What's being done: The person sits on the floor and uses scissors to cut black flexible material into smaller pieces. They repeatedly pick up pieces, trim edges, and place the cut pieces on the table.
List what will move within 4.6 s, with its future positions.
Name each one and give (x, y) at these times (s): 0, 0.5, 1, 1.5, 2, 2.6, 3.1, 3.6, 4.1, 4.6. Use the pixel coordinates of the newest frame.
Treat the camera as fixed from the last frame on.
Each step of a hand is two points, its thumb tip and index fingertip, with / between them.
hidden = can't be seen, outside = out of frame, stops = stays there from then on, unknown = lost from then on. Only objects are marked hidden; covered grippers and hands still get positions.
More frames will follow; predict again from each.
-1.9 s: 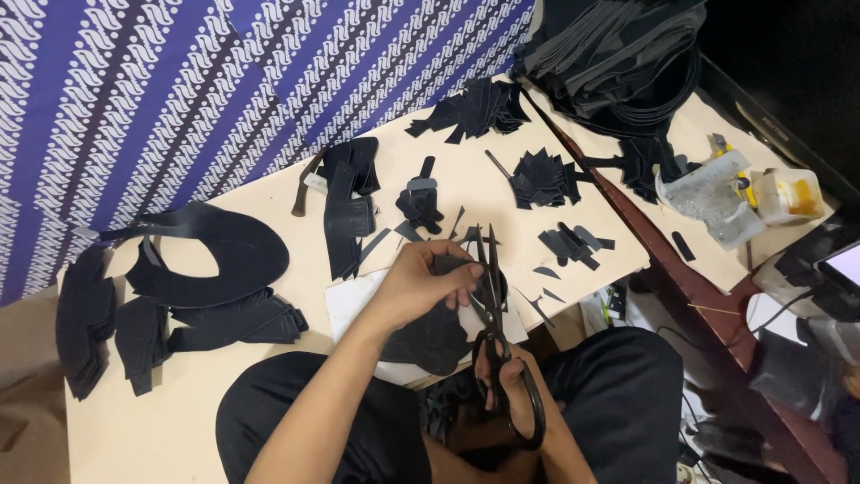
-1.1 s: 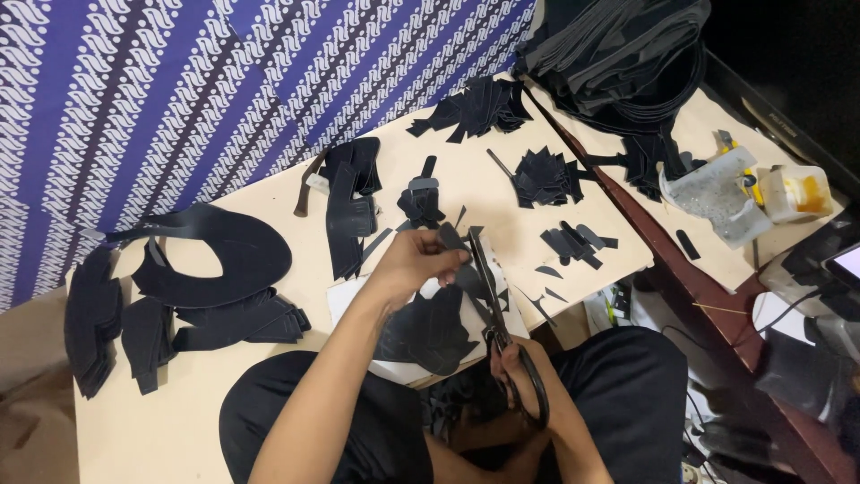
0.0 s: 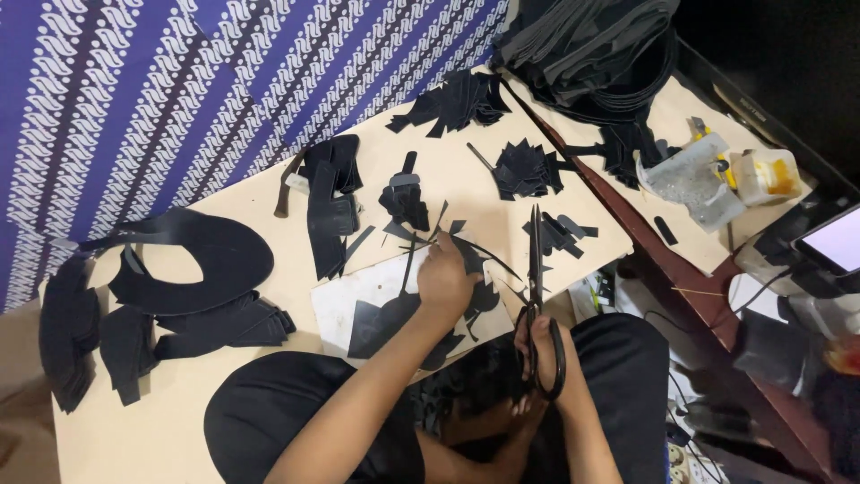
large black scissors: (536, 304) (523, 313) (530, 259) (533, 265) (487, 314) (485, 322) stops
curved black material piece: (476, 280) (450, 239) (472, 265) (447, 244) (449, 242) (436, 234) (449, 239) stops
left hand: (480, 278)/(442, 234) (449, 221)/(441, 228) (446, 236)/(419, 238) (456, 247)/(456, 223) (449, 241)/(445, 212) (437, 248)/(435, 203) (452, 253)/(450, 214) (458, 257)/(458, 218) stops
right hand: (542, 317)/(520, 346) (523, 327)/(509, 350) (475, 278)/(497, 278) (510, 285)/(507, 287) (489, 334)/(469, 341) (491, 358)/(463, 348) (499, 364)/(454, 348) (489, 362)/(471, 356) (473, 349)/(477, 365) (473, 345)/(485, 371)

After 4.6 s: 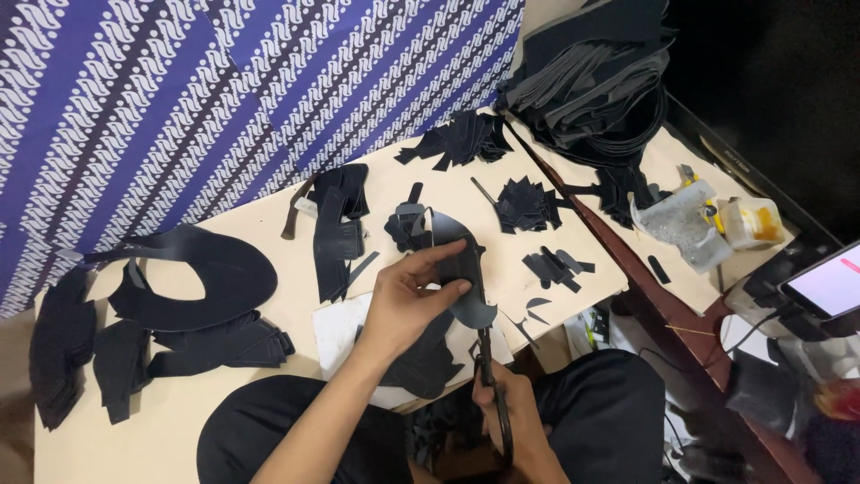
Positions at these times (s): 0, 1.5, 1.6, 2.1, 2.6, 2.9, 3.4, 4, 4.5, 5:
large black scissors: (485, 351) (483, 357) (483, 352) (493, 347) (485, 356) (480, 363) (478, 367) (497, 349) (483, 344) (482, 354)
curved black material piece: (461, 266) (449, 277) (457, 280) (467, 281) (451, 282) (446, 284) (443, 286) (468, 251) (465, 258) (471, 255)
left hand: (464, 283)/(464, 244) (459, 279)/(464, 297) (466, 287)/(470, 308) (479, 291)/(484, 316) (462, 292)/(465, 299) (456, 298)/(456, 310) (449, 303)/(445, 313) (414, 233)/(426, 238) (473, 286)/(467, 271) (465, 279)/(459, 253)
right hand: (473, 372)/(483, 399) (489, 379)/(449, 371) (494, 376)/(450, 368) (502, 376)/(460, 374) (498, 381)/(469, 398) (493, 397)/(474, 405) (494, 393)/(471, 412) (509, 376)/(473, 400) (485, 361)/(479, 352) (479, 372)/(460, 391)

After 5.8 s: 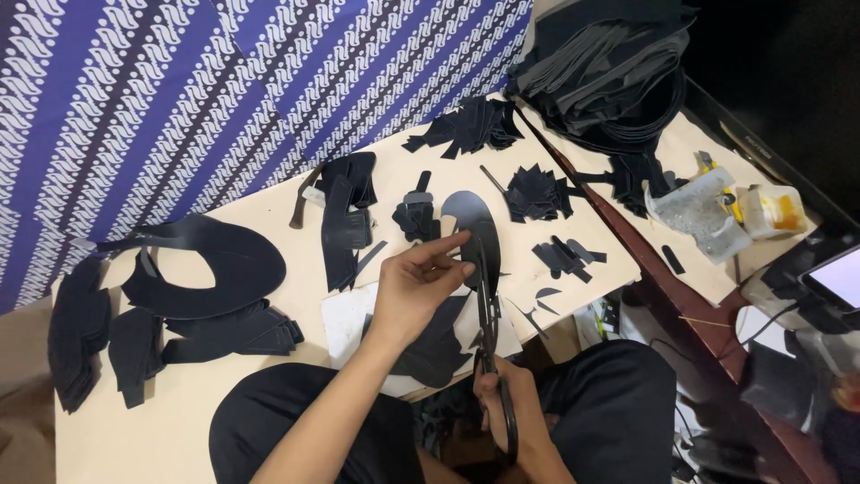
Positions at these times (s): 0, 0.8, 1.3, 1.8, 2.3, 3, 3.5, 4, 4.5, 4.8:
large black scissors: (488, 347) (493, 344) (489, 343) (490, 340) (488, 343) (490, 340) (492, 340) (489, 337) (535, 324) (542, 323)
curved black material piece: (478, 242) (492, 263) (492, 268) (496, 266) (500, 271) (506, 287) (496, 293) (460, 291) (460, 291) (475, 303)
small black cutout: hidden hidden hidden hidden (450, 274) (448, 276) (449, 259) (434, 240) (428, 235) (428, 235)
left hand: (468, 269)/(465, 236) (484, 282)/(483, 244) (484, 277)/(471, 297) (477, 275)/(475, 285) (470, 269)/(466, 284) (477, 280)/(471, 288) (468, 271)/(466, 280) (443, 258)/(437, 253) (420, 244)/(405, 232) (455, 305)/(468, 293)
right hand: (484, 371)/(480, 395) (496, 367)/(474, 384) (491, 368)/(462, 380) (495, 369)/(469, 383) (493, 371)/(478, 398) (502, 366)/(471, 384) (500, 366)/(482, 391) (486, 343)/(488, 381) (546, 335)/(518, 370) (553, 324)/(521, 363)

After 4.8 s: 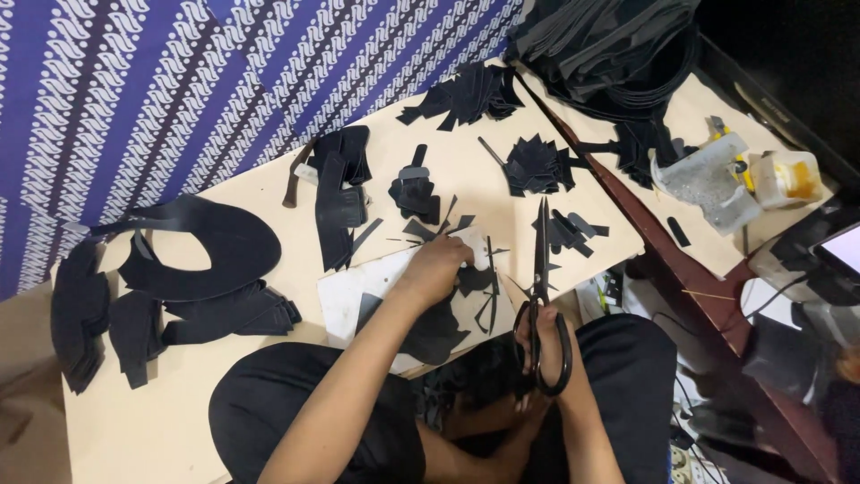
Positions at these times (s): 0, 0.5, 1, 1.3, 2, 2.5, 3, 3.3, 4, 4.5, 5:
large black scissors: (540, 296) (525, 300) (458, 328) (482, 306) (494, 303) (525, 290) (589, 246) (501, 290) (459, 338) (480, 320) (477, 329)
curved black material piece: (473, 277) (434, 200) (407, 203) (440, 215) (464, 237) (457, 241) (483, 256) (450, 211) (398, 206) (461, 217) (447, 221)
left hand: (454, 280)/(467, 267) (441, 199)/(433, 195) (412, 196)/(402, 194) (446, 217)/(447, 213) (465, 235)/(470, 231) (451, 256)/(443, 268) (471, 253)/(466, 256) (435, 212)/(426, 233) (387, 196)/(381, 185) (454, 234)/(425, 174) (436, 233)/(435, 199)
right hand: (551, 297)/(520, 336) (518, 314)/(501, 326) (456, 342)/(432, 345) (480, 325)/(449, 319) (492, 322)/(480, 340) (505, 307)/(489, 314) (505, 261)/(525, 255) (507, 299)/(472, 288) (452, 357)/(446, 358) (473, 345)/(465, 341) (464, 354)/(453, 329)

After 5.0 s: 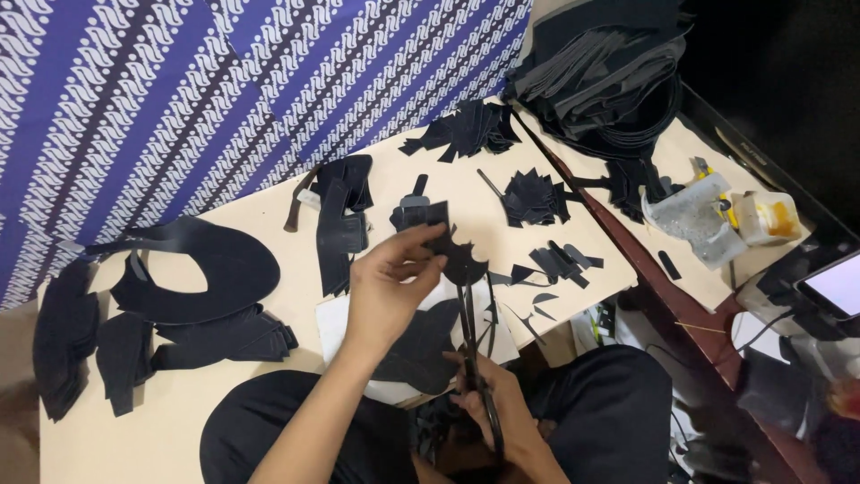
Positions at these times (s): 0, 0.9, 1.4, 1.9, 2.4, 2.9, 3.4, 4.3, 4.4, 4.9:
large black scissors: (474, 358) (484, 357) (482, 360) (492, 356) (493, 356) (499, 350) (499, 352) (498, 348) (498, 347) (492, 350)
curved black material piece: (456, 251) (471, 264) (467, 264) (482, 275) (479, 273) (490, 279) (491, 281) (481, 302) (479, 297) (461, 281)
left hand: (440, 261)/(440, 229) (461, 277)/(461, 245) (459, 273)/(456, 236) (477, 286)/(473, 251) (478, 285)/(473, 248) (492, 298)/(489, 262) (489, 290)/(478, 262) (486, 283)/(477, 301) (483, 281)/(477, 297) (467, 272)/(471, 281)
right hand: (462, 384)/(450, 358) (472, 375)/(473, 388) (475, 381)/(482, 400) (486, 380)/(478, 390) (478, 365)/(486, 396) (487, 367)/(481, 382) (484, 364)/(490, 386) (494, 372)/(479, 387) (489, 369)/(479, 388) (493, 376)/(481, 396)

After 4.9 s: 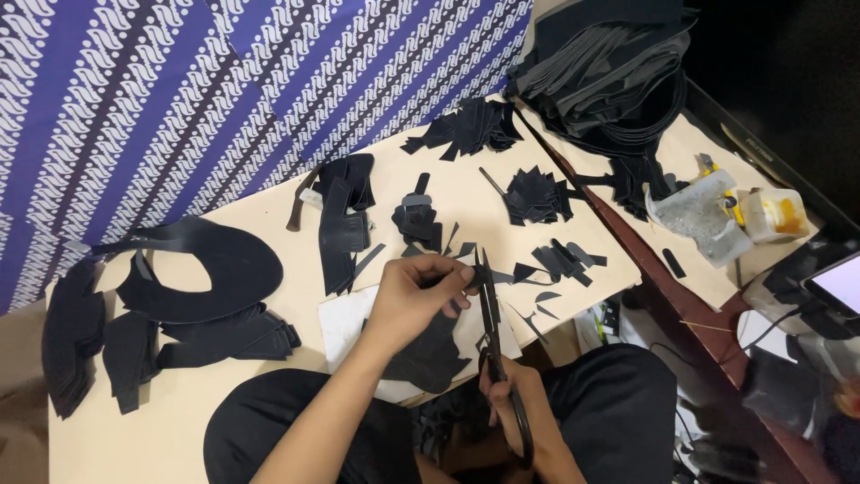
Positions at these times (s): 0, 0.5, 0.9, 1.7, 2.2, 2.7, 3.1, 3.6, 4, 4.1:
curved black material piece: (464, 280) (441, 280) (433, 274) (458, 259) (461, 246) (465, 240) (465, 240) (485, 254) (464, 247) (469, 248)
left hand: (469, 271)/(473, 280) (461, 279)/(465, 282) (452, 278)/(454, 275) (475, 276)/(469, 258) (464, 268)/(457, 246) (464, 269)/(461, 242) (465, 270)/(461, 243) (483, 286)/(484, 259) (452, 262)/(456, 251) (456, 263)/(459, 259)
right hand: (495, 376)/(484, 395) (481, 377)/(489, 404) (486, 378)/(488, 409) (484, 366)/(473, 384) (488, 377)/(473, 392) (474, 366)/(479, 394) (479, 369)/(482, 397) (491, 358)/(489, 388) (487, 368)/(472, 362) (483, 369)/(467, 364)

